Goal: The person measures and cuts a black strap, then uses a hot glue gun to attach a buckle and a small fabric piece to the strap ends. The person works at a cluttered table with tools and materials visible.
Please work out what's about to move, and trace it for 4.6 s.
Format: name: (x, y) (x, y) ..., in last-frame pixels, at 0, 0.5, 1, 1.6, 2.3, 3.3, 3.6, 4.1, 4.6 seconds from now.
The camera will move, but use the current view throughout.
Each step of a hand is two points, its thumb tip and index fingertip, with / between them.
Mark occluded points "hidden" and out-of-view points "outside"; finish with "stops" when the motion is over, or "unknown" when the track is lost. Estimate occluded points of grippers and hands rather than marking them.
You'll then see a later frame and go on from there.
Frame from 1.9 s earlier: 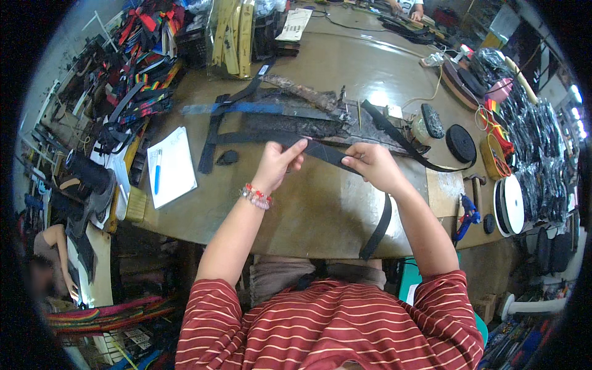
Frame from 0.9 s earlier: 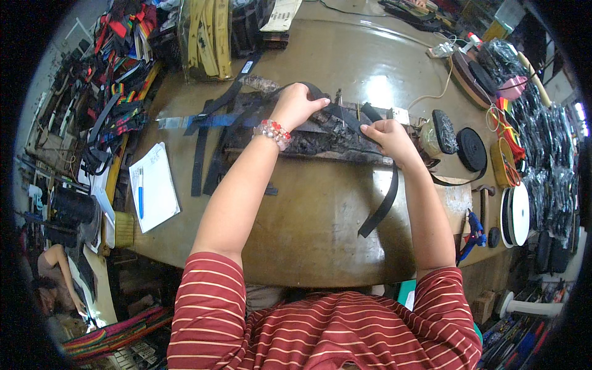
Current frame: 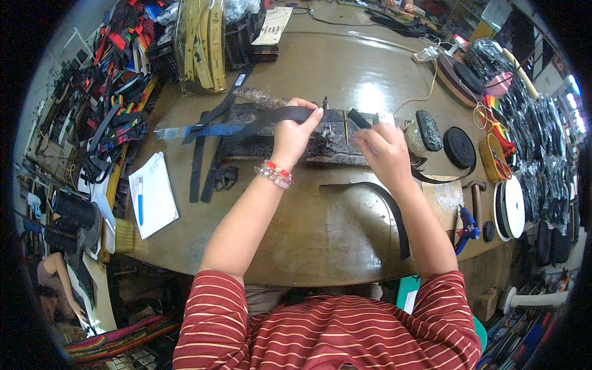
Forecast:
black webbing strap: (266, 118) (270, 133) (272, 142) (271, 144) (281, 186) (284, 225) (314, 238) stops
black webbing strap: (384, 194) (384, 194) (384, 194) (384, 194) (384, 194) (384, 194) (384, 198) (370, 209) (307, 238)
left hand: (322, 111)/(315, 111) (320, 116)/(317, 114) (321, 120)/(315, 118) (322, 120)/(315, 119) (333, 185)/(326, 176) (238, 214)/(240, 218) (201, 236)/(189, 249) (378, 240)/(379, 234) (270, 242)/(258, 231)
right hand: (356, 147)/(359, 143) (345, 126)/(343, 120) (343, 124)/(342, 118) (342, 124)/(342, 120) (333, 134)/(327, 127) (339, 235)/(341, 231) (383, 226)/(396, 209) (349, 283)/(351, 269) (346, 242)/(349, 233)

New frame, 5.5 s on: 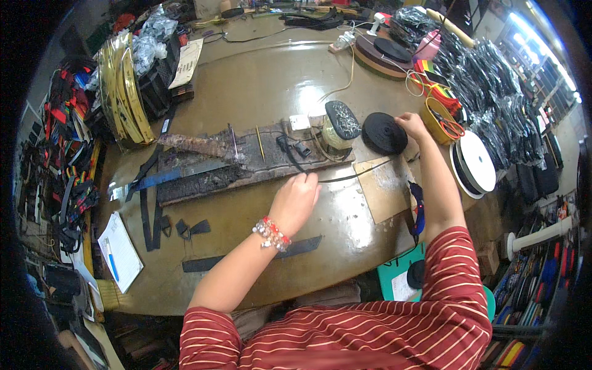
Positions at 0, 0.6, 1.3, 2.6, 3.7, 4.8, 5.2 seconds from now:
roll of black webbing: (384, 133) (384, 178) (355, 217) (289, 187) (274, 79) stops
left hand: (317, 189)/(311, 184) (281, 227)/(273, 229) (330, 192)/(323, 192) (270, 204)/(265, 197) unknown
right hand: (391, 132)/(390, 126) (403, 181)/(405, 171) (339, 249)/(337, 230) (333, 115)/(336, 112) (283, 124)/(279, 119) (321, 197)/(315, 196) (350, 169)/(360, 160)

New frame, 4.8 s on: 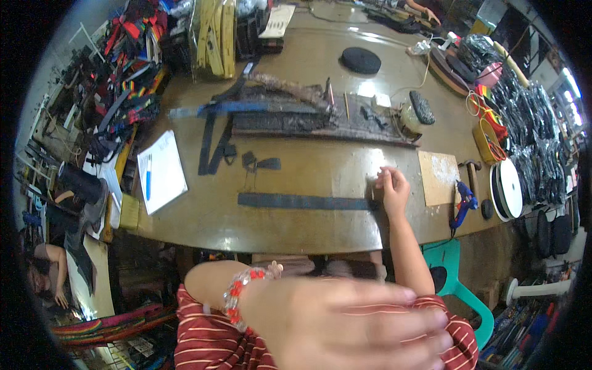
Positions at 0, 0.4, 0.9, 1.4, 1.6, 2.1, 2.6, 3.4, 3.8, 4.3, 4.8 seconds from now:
black webbing strap: (308, 203) (308, 203) (308, 203) (308, 203) (308, 203) (320, 210) (330, 212) stops
black webbing strap: (308, 202) (308, 202) (308, 202) (308, 202) (308, 202) (321, 209) (324, 190) (343, 190) stops
wooden board with strap cutter: (319, 118) (319, 118) (322, 95) stops
blue hot glue gun: (464, 201) (464, 201) (464, 201) (464, 201) (464, 201) (464, 201) (464, 201) (466, 196) (429, 180) (394, 190) (395, 193)
small black fabric piece: (269, 165) (269, 165) (269, 165) (269, 165) (269, 165) (269, 165) (269, 165) (266, 126) (338, 148) (355, 169) (358, 171)
left hand: outside/(432, 352) (239, 143)/(226, 133) (258, 113)/(237, 103) unknown
right hand: (384, 170)/(379, 168) (411, 156)/(417, 153) (405, 123)/(409, 122) (376, 80)/(375, 73) (369, 106)/(365, 92) (368, 221)/(367, 206) (386, 195)/(388, 180) (458, 199)/(467, 198) (420, 193)/(428, 189) (383, 204)/(396, 196) (387, 209)/(401, 203)

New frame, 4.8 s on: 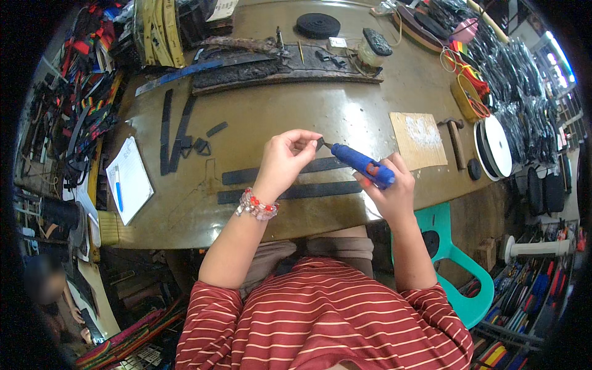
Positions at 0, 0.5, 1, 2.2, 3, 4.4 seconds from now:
blue hot glue gun: (363, 164) (444, 163) stops
small black fabric piece: (319, 143) (337, 165) (281, 201) (233, 202) (221, 204) (225, 203)
left hand: (314, 144)/(319, 138) (332, 162)/(329, 153) (278, 208)/(275, 200) (226, 210)/(228, 203) unknown
right hand: (358, 181)/(374, 172) (439, 176)/(454, 179) (282, 209)/(283, 216) (253, 213)/(243, 201) (253, 213)/(237, 198) (254, 214)/(241, 203)

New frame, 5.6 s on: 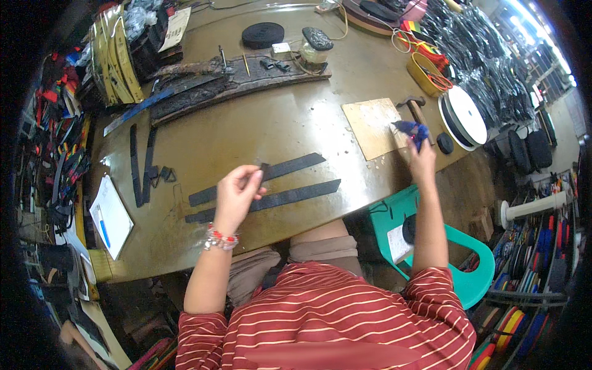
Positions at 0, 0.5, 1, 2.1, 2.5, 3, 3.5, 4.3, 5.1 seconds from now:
black webbing strap: (273, 200) (273, 200) (273, 200) (273, 200) (273, 200) (273, 200) (273, 200) (273, 200) (280, 211)
black webbing strap: (273, 171) (273, 171) (273, 171) (273, 176) (274, 178) (272, 179) (275, 189) (273, 182) (273, 182)
blue hot glue gun: (413, 132) (330, 177) (330, 180) (403, 144) stops
small black fabric piece: (264, 169) (273, 171) (271, 169) (197, 198) (200, 198) (196, 199) (204, 207) hidden hidden
black plastic buckle: (282, 67) (282, 67) (282, 67) (282, 67) (282, 67) (282, 67) (283, 70) (200, 196) (181, 220)
black plastic buckle: (266, 64) (266, 64) (266, 64) (266, 64) (266, 64) (266, 64) (266, 64) (214, 196) (197, 190)
left hand: (259, 175)/(260, 172) (269, 174)/(273, 170) (269, 175)/(274, 170) (193, 205)/(189, 201) (196, 207)/(196, 199) (197, 210)/(195, 202) (207, 213)/(204, 210) (199, 205)/(198, 192) (187, 220)/(183, 210)
right hand: (408, 139)/(417, 136) (326, 194)/(340, 184) (339, 192)/(349, 183) (220, 202)/(213, 196) (219, 204)/(212, 197) (216, 203)/(212, 200) (279, 77)/(284, 71) (216, 189)/(217, 187) (219, 219)/(223, 212)

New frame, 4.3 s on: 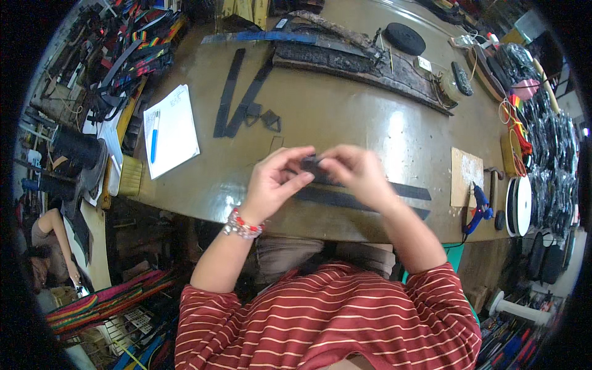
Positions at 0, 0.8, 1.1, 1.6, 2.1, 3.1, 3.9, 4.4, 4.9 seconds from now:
black webbing strap: (347, 201) (366, 212) (369, 215) (366, 215) (370, 232) (367, 224) (384, 239) (391, 239) (393, 235)
blue hot glue gun: (481, 207) (481, 207) (481, 207) (481, 207) (462, 199) (484, 200) (489, 216) stops
small black fabric piece: hidden (280, 174) (293, 178) (311, 182) (379, 187) (384, 189) (369, 227) (376, 243) (379, 254)
black plastic buckle: (312, 165) (268, 175) (281, 180) (296, 183) (359, 188) (364, 190) (346, 236) (349, 258) (351, 266)
black plastic buckle: (320, 170) (304, 155) stops
left hand: (307, 173)/(310, 159) (271, 177)/(271, 164) (284, 184)/(283, 172) (305, 184)/(299, 175) (361, 196)/(356, 177) (366, 198)/(358, 179) (362, 246)/(353, 226) (367, 257)/(351, 246) (368, 263)/(354, 255)
right hand: (326, 164)/(325, 161) (310, 194)/(316, 188) (308, 196)/(314, 191) (480, 213)/(489, 222) (448, 210)/(461, 200) (472, 200)/(473, 202) (375, 246)/(387, 233) (385, 252)/(398, 240) (386, 257)/(399, 245)

